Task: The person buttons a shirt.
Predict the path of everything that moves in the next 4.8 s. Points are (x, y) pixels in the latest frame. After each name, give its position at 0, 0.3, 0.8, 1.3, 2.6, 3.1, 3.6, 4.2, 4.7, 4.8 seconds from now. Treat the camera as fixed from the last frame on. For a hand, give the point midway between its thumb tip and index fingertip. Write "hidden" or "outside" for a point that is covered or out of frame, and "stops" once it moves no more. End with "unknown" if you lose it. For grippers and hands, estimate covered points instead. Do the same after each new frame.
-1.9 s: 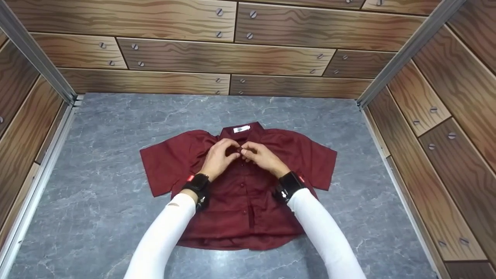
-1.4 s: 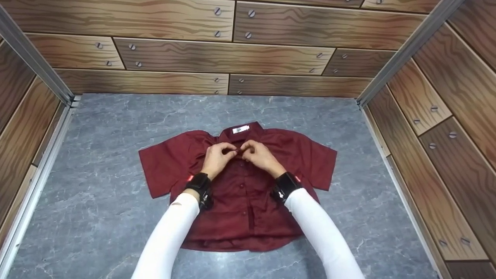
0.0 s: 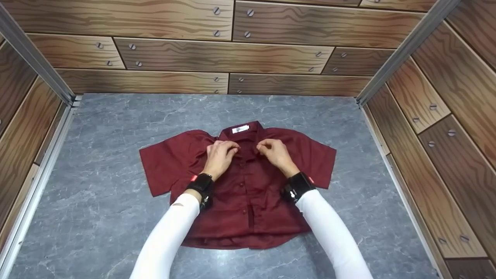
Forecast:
left hand: (246, 152) (249, 154) (249, 157) (249, 157) (252, 152) (251, 155) (251, 150) (250, 144) stops
right hand: (264, 151) (258, 153) (256, 155) (252, 155) (256, 155) (256, 157) (257, 158) (259, 146) (258, 152) (259, 153)

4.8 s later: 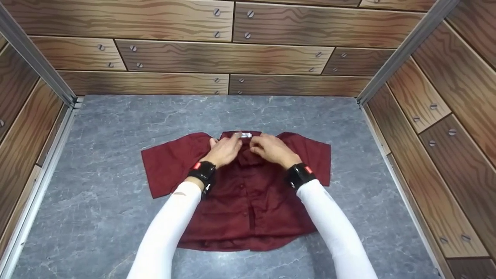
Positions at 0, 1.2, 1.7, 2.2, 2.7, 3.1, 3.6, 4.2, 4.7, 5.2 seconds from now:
left hand: (249, 144) (240, 150) (233, 166) (231, 161) (242, 159) (244, 160) (250, 160) (249, 156) stops
right hand: (259, 153) (263, 139) (269, 160) (268, 156) (253, 162) (255, 164) (257, 163) (252, 158) stops

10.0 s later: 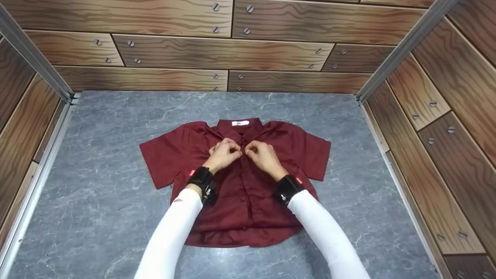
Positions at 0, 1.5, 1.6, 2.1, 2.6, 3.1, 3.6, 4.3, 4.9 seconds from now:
left hand: (248, 158) (248, 154) (246, 153) (240, 158) (233, 157) unknown
right hand: (254, 154) (253, 158) (255, 156) (252, 152) (266, 155) (272, 161) (271, 160) (255, 173) (249, 171)

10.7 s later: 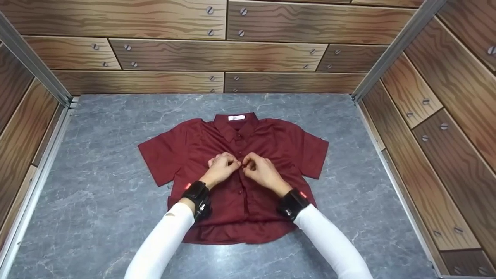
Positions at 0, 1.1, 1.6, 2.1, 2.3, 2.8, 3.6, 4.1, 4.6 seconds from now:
dark red short-sleeved shirt: (239, 174) (237, 175) (236, 171) (236, 169) (236, 168) (236, 165) stops
left hand: (247, 170) (231, 161) (229, 159) (233, 162) (233, 164) (232, 170) (240, 178) (245, 181) (245, 184)

